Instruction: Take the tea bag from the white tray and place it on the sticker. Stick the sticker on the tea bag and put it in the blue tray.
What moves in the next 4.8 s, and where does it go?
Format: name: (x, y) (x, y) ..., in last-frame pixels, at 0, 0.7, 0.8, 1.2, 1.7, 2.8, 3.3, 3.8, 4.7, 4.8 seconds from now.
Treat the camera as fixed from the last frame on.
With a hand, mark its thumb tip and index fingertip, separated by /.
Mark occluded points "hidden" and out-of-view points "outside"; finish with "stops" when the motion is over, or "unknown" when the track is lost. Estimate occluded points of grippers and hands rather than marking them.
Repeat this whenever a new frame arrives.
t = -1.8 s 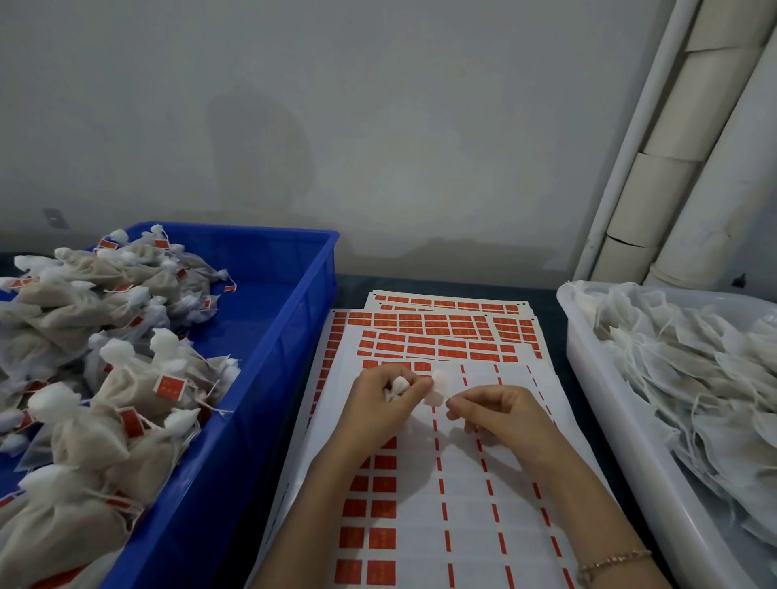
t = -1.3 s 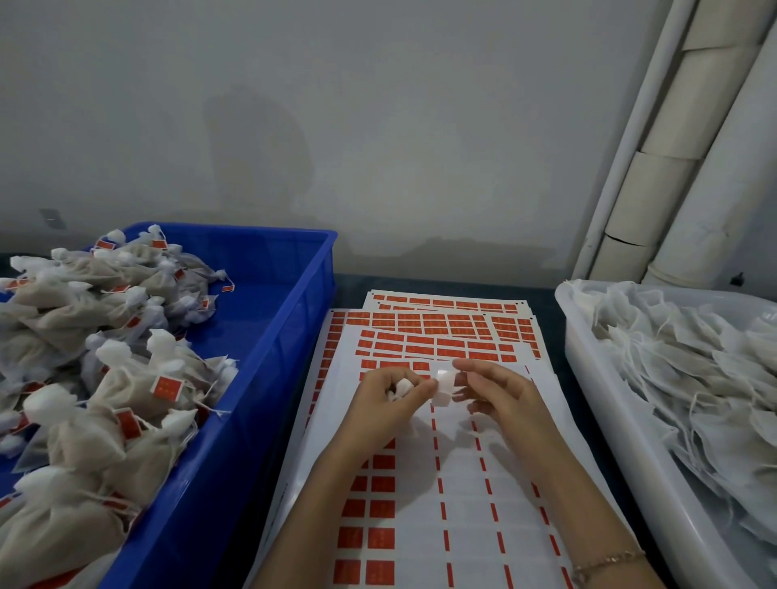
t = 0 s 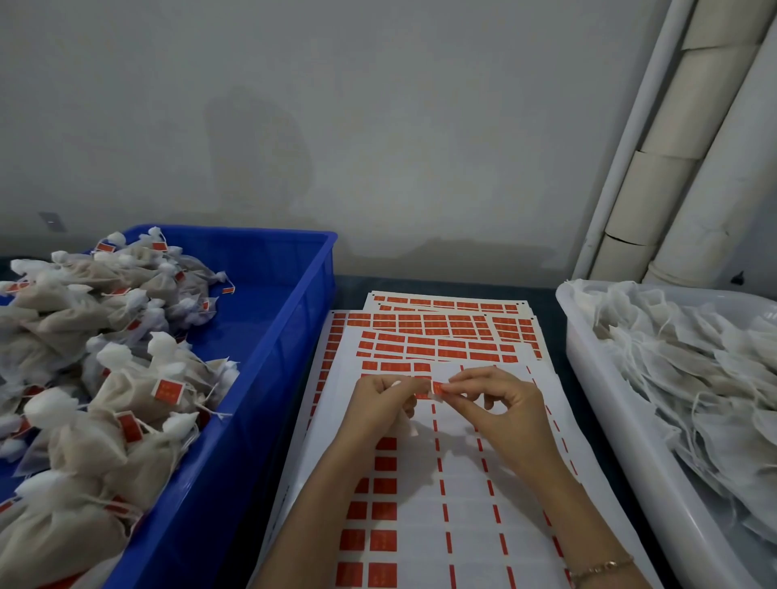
white drawstring tea bag: (401, 410) (399, 408) (405, 411) (412, 418) (413, 405) (337, 367) outside outside hidden hidden
red sticker label: (437, 390) (438, 391) (442, 395) (449, 398) (458, 394) hidden hidden hidden hidden hidden
left hand: (423, 373)/(421, 395) (426, 373)/(425, 391) (431, 375)/(432, 389) (448, 385)/(444, 395) (421, 386)/(424, 364) (352, 369)/(347, 365) outside outside outside outside
right hand: (445, 394)/(447, 380) (451, 389)/(452, 376) (458, 381)/(456, 366) (450, 391)/(448, 387) (458, 385)/(455, 384) (327, 360)/(337, 340) outside outside outside outside

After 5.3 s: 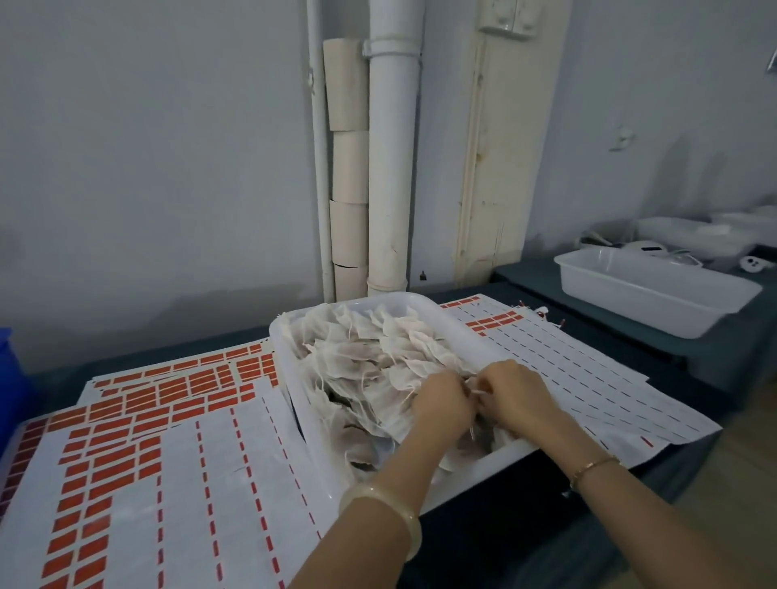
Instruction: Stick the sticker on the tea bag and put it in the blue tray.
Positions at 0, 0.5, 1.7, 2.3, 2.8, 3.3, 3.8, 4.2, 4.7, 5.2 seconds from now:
white drawstring tea bag: (475, 407) (309, 418) (148, 525) (155, 526) (155, 513) (163, 490) (130, 477) (146, 483) stops
left hand: (464, 389)/(461, 397) (290, 397)/(295, 373) (165, 461)/(157, 462) (162, 458)/(166, 465) (166, 451)/(175, 461) (156, 462)/(182, 475) (135, 459)/(150, 459) (164, 478)/(172, 469) (137, 457)/(152, 454) (144, 460)/(153, 450)
right hand: (477, 386)/(481, 392) (321, 384)/(311, 385) (176, 451)/(168, 455) (175, 460)/(175, 456) (212, 430)/(208, 435) (237, 406)/(226, 412) (169, 479)/(168, 480) (152, 486)/(148, 488) (157, 469)/(153, 452) (164, 462)/(157, 457)

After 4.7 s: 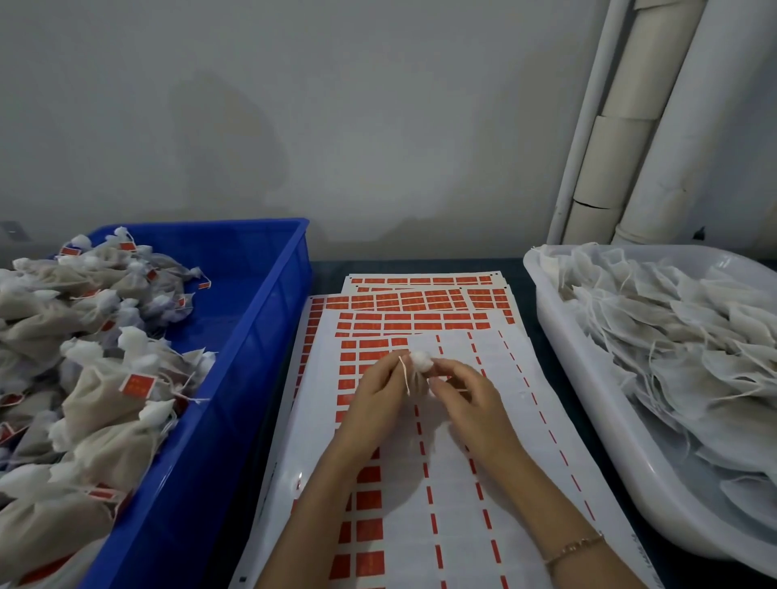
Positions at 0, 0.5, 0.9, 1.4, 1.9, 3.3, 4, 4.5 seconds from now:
white drawstring tea bag: (414, 375) (421, 381) (422, 380) (414, 386) (417, 392) (409, 420) (410, 417) (418, 408)
left hand: (414, 356)/(428, 357) (425, 361)/(439, 355) (424, 361)/(434, 357) (415, 364)/(422, 365) (417, 366)/(424, 374) (413, 380)/(424, 376) (406, 368)/(411, 370) (434, 374)/(439, 382)
right hand: (425, 372)/(423, 355) (432, 368)/(426, 361) (435, 365)/(433, 355) (439, 375)/(435, 372) (435, 375)/(435, 370) (412, 400)/(408, 387) (412, 398)/(415, 389) (422, 390)/(433, 386)

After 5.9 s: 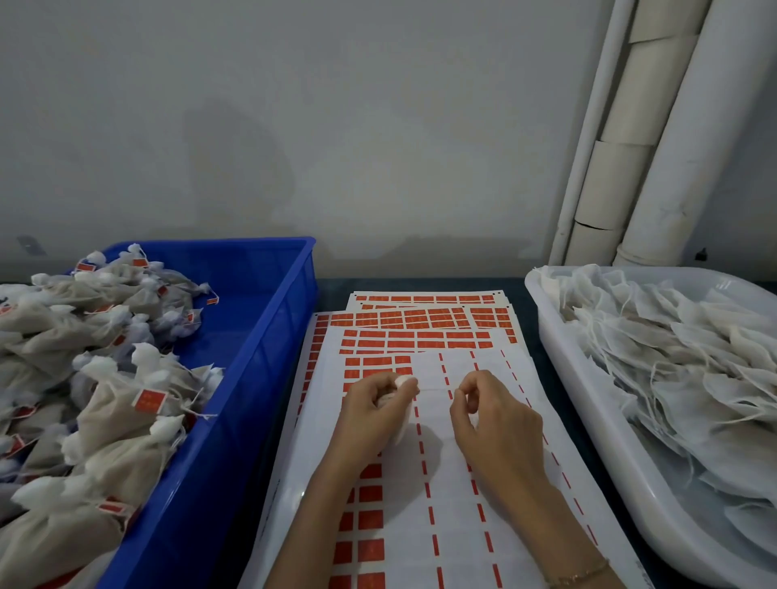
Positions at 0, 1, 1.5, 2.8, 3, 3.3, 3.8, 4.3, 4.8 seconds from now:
white drawstring tea bag: (401, 407) (365, 375) (378, 374) (375, 371) (378, 369) (378, 368) (374, 369) (366, 367) (360, 365)
red sticker label: hidden hidden hidden hidden hidden hidden (404, 386) (403, 381) (389, 377)
left hand: (416, 376)/(414, 392) (400, 380)/(394, 357) (416, 392)/(403, 371) (420, 394)/(406, 369) (423, 390)/(409, 370) (418, 388)/(408, 372) (412, 379)/(410, 378) (411, 377)/(405, 381) (389, 361)/(384, 365)
right hand: (448, 397)/(459, 396) (410, 399)/(412, 360) (413, 398)/(414, 358) (417, 396)/(417, 364) stops

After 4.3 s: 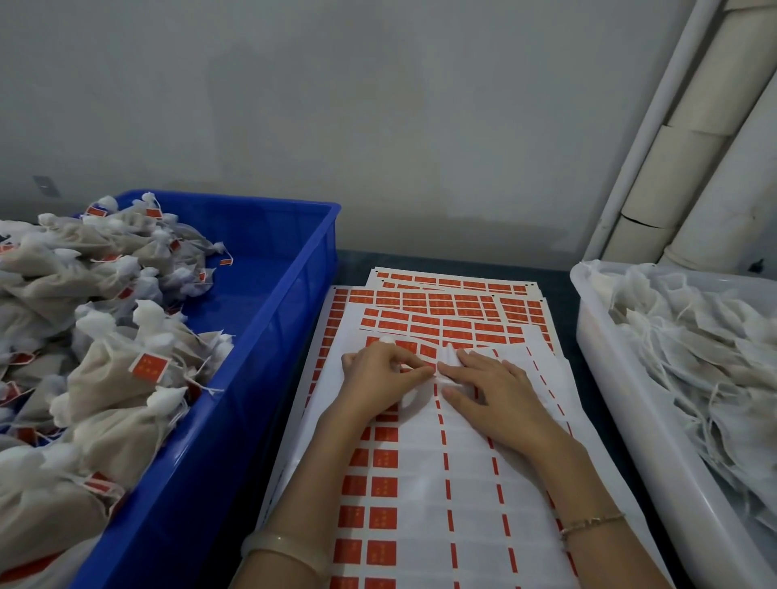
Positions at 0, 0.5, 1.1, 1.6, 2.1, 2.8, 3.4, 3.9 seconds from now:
white drawstring tea bag: (385, 350) (379, 348) (372, 346) (382, 343) (402, 368) (400, 370) (402, 360) (419, 370)
red sticker label: (424, 369) (409, 364) (405, 343) (437, 358) (475, 367) (488, 357) (500, 350) (462, 359)
left hand: (433, 366)/(426, 370) (410, 346)/(404, 350) (408, 331)/(401, 338) (441, 344)/(433, 343) (430, 323)/(435, 287) (437, 348)/(437, 351) (440, 344)/(435, 348) (476, 365)/(469, 358)
right hand: (439, 383)/(439, 356) (439, 384)/(438, 357) (425, 360)/(444, 319) (437, 354)/(441, 338) (463, 359)/(447, 346) (487, 348)/(456, 348) (498, 342)/(489, 335) (462, 348)/(461, 353)

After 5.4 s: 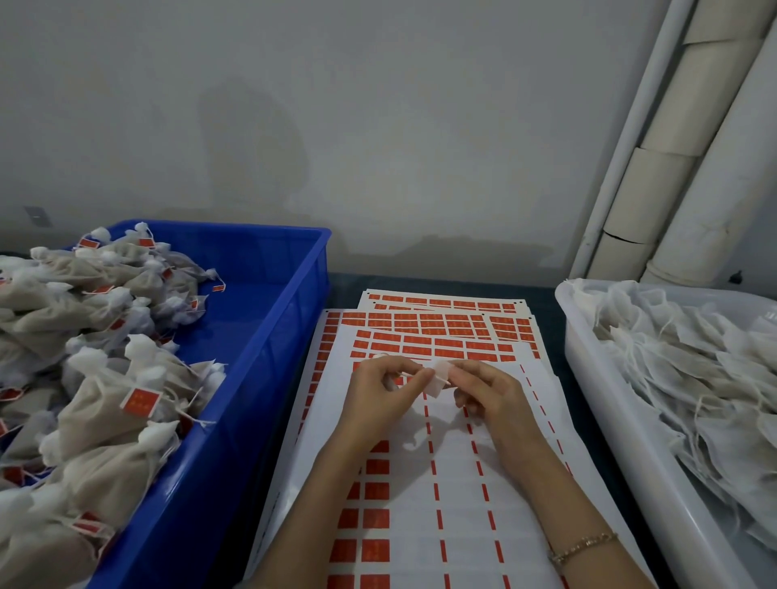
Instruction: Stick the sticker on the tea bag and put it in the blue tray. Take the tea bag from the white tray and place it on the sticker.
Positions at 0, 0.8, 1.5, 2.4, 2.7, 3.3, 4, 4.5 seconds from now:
white drawstring tea bag: (392, 389) (390, 399) (391, 403) (395, 401) (415, 398) (234, 365) (136, 377) hidden
red sticker label: (437, 376) (432, 379) (428, 378) (449, 384) (450, 411) hidden hidden hidden
left hand: (431, 367)/(429, 365) (423, 363)/(430, 370) (422, 360)/(427, 367) (413, 359)/(417, 334) (425, 382)/(412, 354) (234, 375)/(233, 356) (130, 367)/(127, 344) (648, 406)/(647, 368)
right hand: (453, 367)/(445, 364) (447, 376)/(445, 366) (451, 380)/(443, 370) (451, 376)/(450, 371) (436, 377)/(437, 356) (243, 377)/(241, 357) (159, 362)/(169, 339) (615, 434)/(596, 419)

